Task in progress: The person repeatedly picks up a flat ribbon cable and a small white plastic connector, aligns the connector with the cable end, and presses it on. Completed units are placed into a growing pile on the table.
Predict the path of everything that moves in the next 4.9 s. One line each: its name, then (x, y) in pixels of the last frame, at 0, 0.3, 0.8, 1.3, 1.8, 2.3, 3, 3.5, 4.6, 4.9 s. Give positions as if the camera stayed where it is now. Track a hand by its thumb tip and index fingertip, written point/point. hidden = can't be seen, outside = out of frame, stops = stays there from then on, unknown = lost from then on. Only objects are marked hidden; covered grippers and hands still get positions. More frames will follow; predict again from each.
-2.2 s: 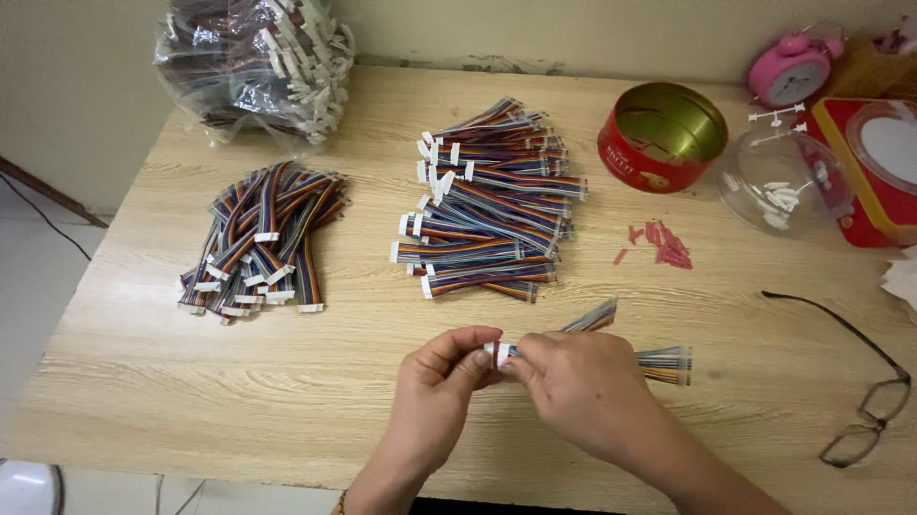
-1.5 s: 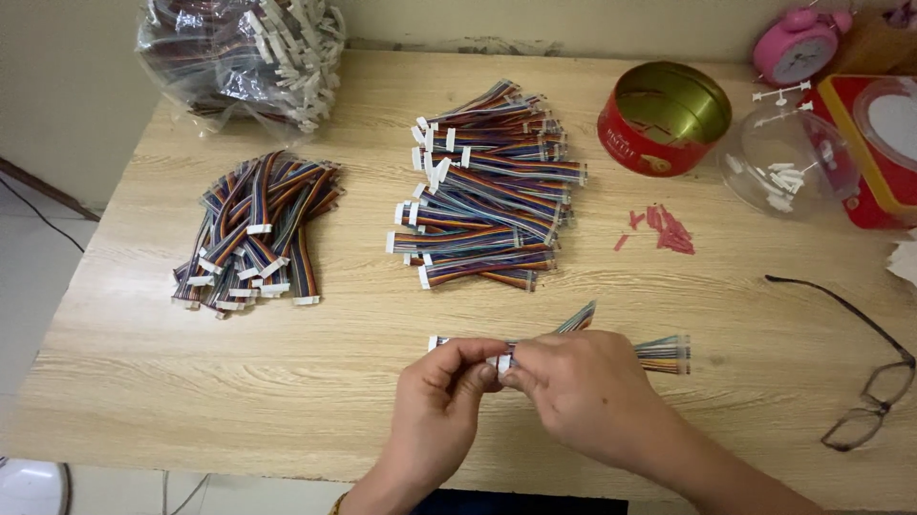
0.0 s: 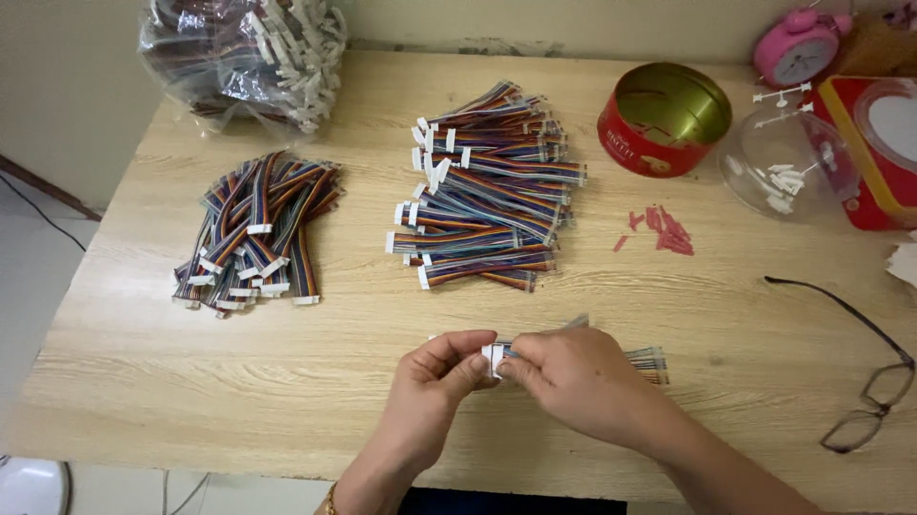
rainbow ribbon cable with wide white connector: (585, 363) (633, 309) (660, 258) (654, 272) (621, 313) (571, 354) (590, 335) (657, 403) (549, 367) (562, 375)
rainbow ribbon cable: (542, 343) (508, 346) (508, 346) (508, 346) (508, 346) (508, 346) (508, 346) (508, 346) hidden hidden
rainbow ribbon cable: hidden hidden (454, 242) (446, 281) (505, 304) (517, 309) (505, 317) (530, 342) (572, 324) (579, 335)
small red strip: hidden hidden hidden hidden (567, 279) (507, 338) hidden hidden hidden hidden
left hand: (483, 358)/(493, 340) (436, 339)/(429, 314) (402, 239)/(385, 237) (393, 293)/(383, 279) (444, 315)/(437, 278) (438, 325)/(450, 314) (438, 323)/(436, 310) (461, 314)/(462, 299) (478, 344)/(477, 325) (480, 344)/(475, 316)
right hand: (503, 366)/(522, 372) (587, 312)/(599, 302) (628, 248)/(635, 239) (604, 248)/(630, 229) (577, 290)/(569, 260) (510, 370)/(501, 317) (549, 343)/(563, 270) (611, 367)/(606, 367) (506, 378)/(484, 326) (509, 377)/(486, 331)

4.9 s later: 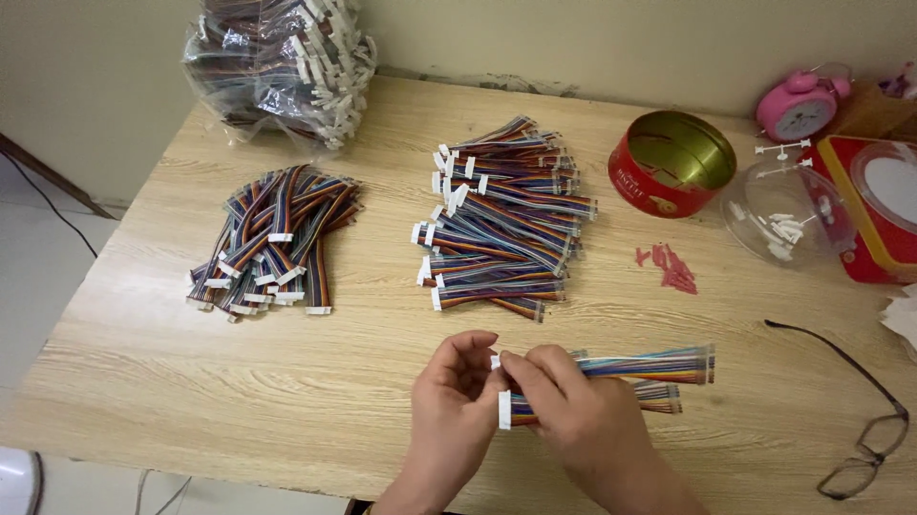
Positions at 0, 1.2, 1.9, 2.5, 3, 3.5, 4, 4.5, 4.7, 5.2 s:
rainbow ribbon cable with wide white connector: (587, 405) (575, 401) (578, 404) (583, 414) (573, 401) (574, 397) (611, 389) (608, 383) (606, 387) (609, 378)
rainbow ribbon cable: (605, 366) (593, 364) (600, 365) (599, 375) (586, 361) (594, 357) (586, 349) (556, 358) (550, 360) (563, 356)
left hand: (504, 369)/(500, 341) (506, 366)/(481, 329) (506, 371)/(487, 335) (511, 373)/(488, 357) (501, 367)/(485, 348) (498, 363)/(483, 349) (494, 363)/(498, 350) (502, 376)/(511, 360) (505, 380)/(514, 368) (496, 359)/(507, 350)
right hand: (533, 404)/(514, 357) (525, 403)/(510, 350) (530, 418)/(516, 359) (534, 411)/(512, 367) (517, 413)/(503, 359) (539, 405)/(514, 352) (537, 386)/(547, 377) (524, 384)/(546, 382) (524, 386)/(544, 390) (526, 371)/(550, 377)

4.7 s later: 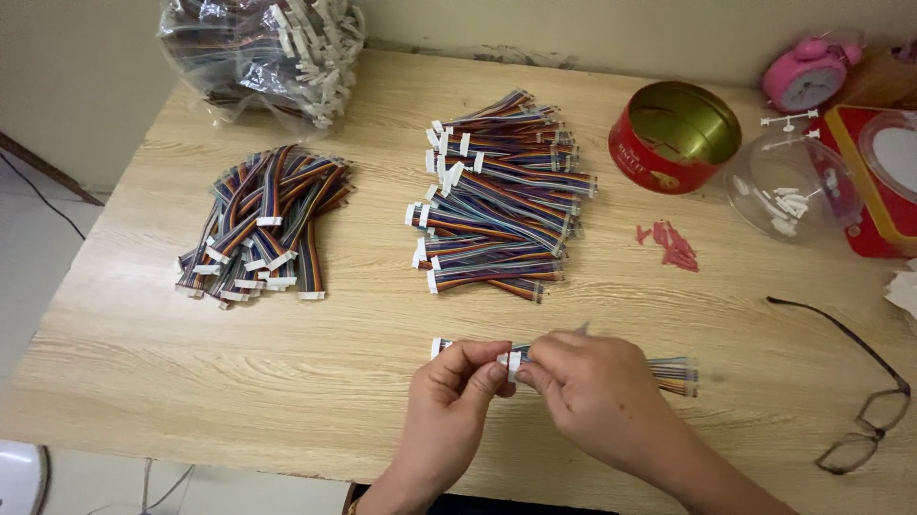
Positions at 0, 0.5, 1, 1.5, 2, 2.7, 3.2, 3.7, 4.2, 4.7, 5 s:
rainbow ribbon cable with wide white connector: (605, 372) (608, 362) (603, 367) (595, 375) (642, 325) (679, 249) (659, 225) (710, 266) (562, 376) (550, 386) (566, 386)
rainbow ribbon cable: (547, 345) (560, 340) (555, 343) (551, 346) (534, 353) (519, 341) stops
rainbow ribbon cable: hidden hidden hidden hidden hidden (490, 268) (495, 296) (503, 279) (555, 333) (576, 339) (586, 342)
left hand: (502, 365)/(511, 353) (493, 344)/(504, 334) (494, 351)/(506, 343) (491, 360)/(503, 349) (463, 344)/(474, 332) (440, 271)/(423, 273) (440, 314)/(437, 301) (433, 304)/(436, 292) (484, 339)/(488, 327) (488, 349)/(479, 318) (488, 355)/(482, 320)
right hand: (521, 371)/(542, 375) (523, 356)/(548, 362) (525, 364)/(549, 371) (518, 373)/(537, 377) (587, 320)/(605, 312) (649, 237)/(661, 232) (637, 221)/(655, 232) (673, 228)/(674, 226) (554, 376)/(511, 341) (508, 387)/(504, 329) (505, 390)/(500, 342)

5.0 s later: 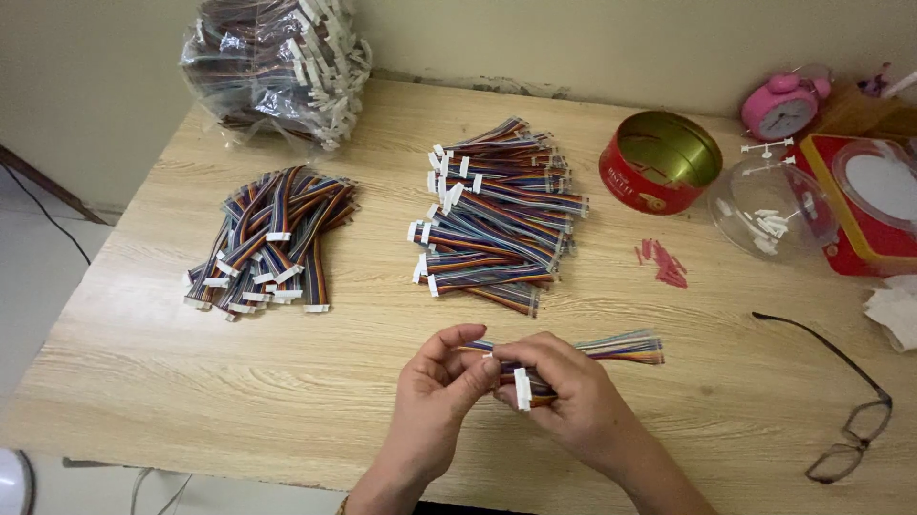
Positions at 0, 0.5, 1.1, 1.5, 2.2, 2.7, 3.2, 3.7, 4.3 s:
rainbow ribbon cable with wide white connector: (562, 392) (566, 410) (562, 408) (559, 409) (558, 406) (543, 402) (546, 389) (556, 379) (588, 373)
rainbow ribbon cable: (580, 351) (617, 372) (608, 370) (610, 372) (604, 362) (585, 355) (581, 353) (542, 351) (564, 348)
left hand: (486, 363)/(480, 330) (506, 377)/(491, 336) (501, 373)/(478, 343) (498, 370)/(473, 343) (499, 370)/(474, 350) (485, 367)/(459, 343) (482, 361)/(466, 345) (461, 357)/(464, 339) (490, 365)/(497, 351)
right hand: (503, 396)/(498, 350) (541, 397)/(514, 357) (521, 402)/(508, 360) (510, 407)/(507, 362) (527, 410)/(507, 360) (512, 409)/(491, 355) (513, 403)/(494, 351) (515, 397)/(523, 341) (507, 372)/(532, 373)

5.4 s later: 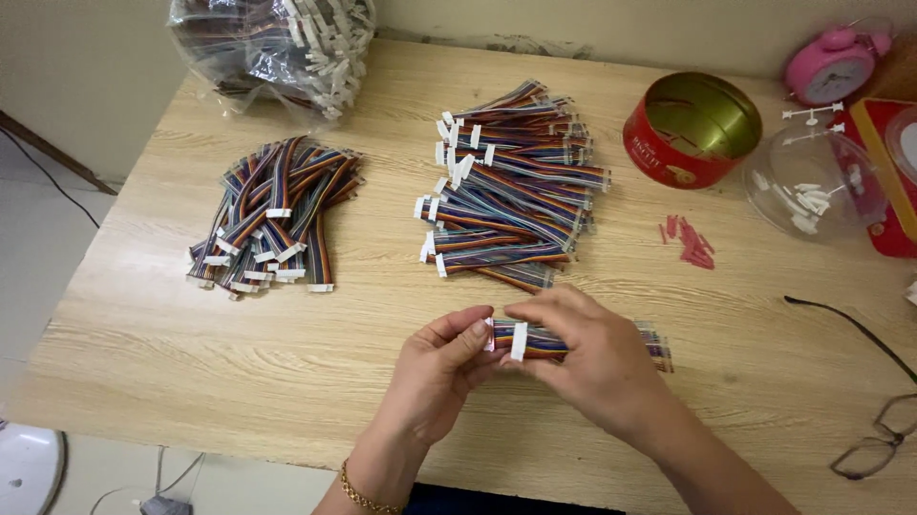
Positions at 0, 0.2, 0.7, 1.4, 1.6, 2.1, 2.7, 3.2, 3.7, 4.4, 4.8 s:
rainbow ribbon cable with wide white connector: (590, 348) (584, 351) (595, 357) (610, 359) (612, 357) (608, 363) (612, 368) (606, 363) (612, 365) (611, 363) (602, 364)
rainbow ribbon cable: (570, 336) (567, 337) (577, 341) (591, 340) (598, 338) (601, 335) (599, 335) (589, 330) (594, 330) (593, 330) (584, 340)
small red strip: (491, 336) (492, 340) (501, 349) (509, 347) (513, 347) hidden hidden hidden hidden hidden (506, 354)
left hand: (479, 326)/(491, 314) (480, 330)/(489, 316) (488, 338)/(495, 325) (494, 336)/(505, 325) (495, 340)/(506, 325) (507, 356)/(510, 334) (505, 367)/(511, 346) (500, 359)/(508, 336) (502, 359)/(511, 335) (496, 351)/(504, 329) (491, 347)/(507, 335)
right hand: (507, 371)/(511, 310) (513, 370)/(499, 316) (521, 383)/(504, 327) (522, 381)/(512, 326) (522, 379)/(515, 325) (529, 397)/(508, 334) (525, 401)/(508, 343) (521, 397)/(505, 338) (525, 402)/(510, 338) (525, 393)/(510, 329) (519, 392)/(501, 328)

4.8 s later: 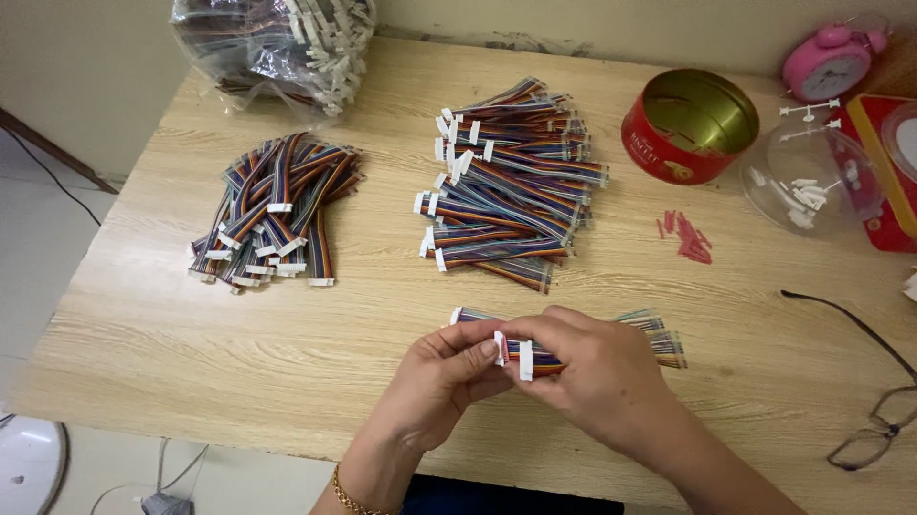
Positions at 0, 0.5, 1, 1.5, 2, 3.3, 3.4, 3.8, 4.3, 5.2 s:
rainbow ribbon cable with wide white connector: (599, 358) (607, 361) (608, 367) (608, 373) (597, 406) (600, 386) (600, 387) (580, 389) (593, 383) (675, 403)
rainbow ribbon cable: (580, 333) (589, 327) (592, 335) (590, 343) (562, 330) (563, 367) (561, 368) (552, 380) (554, 374) (495, 328)
small red strip: (503, 349) hidden hidden hidden hidden (503, 381) (505, 383) hidden hidden hidden
left hand: (488, 342)/(504, 330) (501, 357)/(509, 335) (499, 352)/(505, 335) (494, 355)/(501, 339) (470, 334)/(480, 324) (492, 393)/(503, 366) (492, 394)/(503, 367) (503, 400)/(514, 382) (493, 377)/(500, 357) (428, 358)/(433, 340)
right hand: (516, 386)/(497, 323) (525, 399)/(497, 330) (517, 386)/(502, 338) (511, 383)/(502, 338) (510, 384)/(523, 334) (515, 389)/(533, 386) (518, 388)/(534, 389) (513, 405)/(540, 406) (527, 385)/(543, 388) (599, 385)/(614, 369)

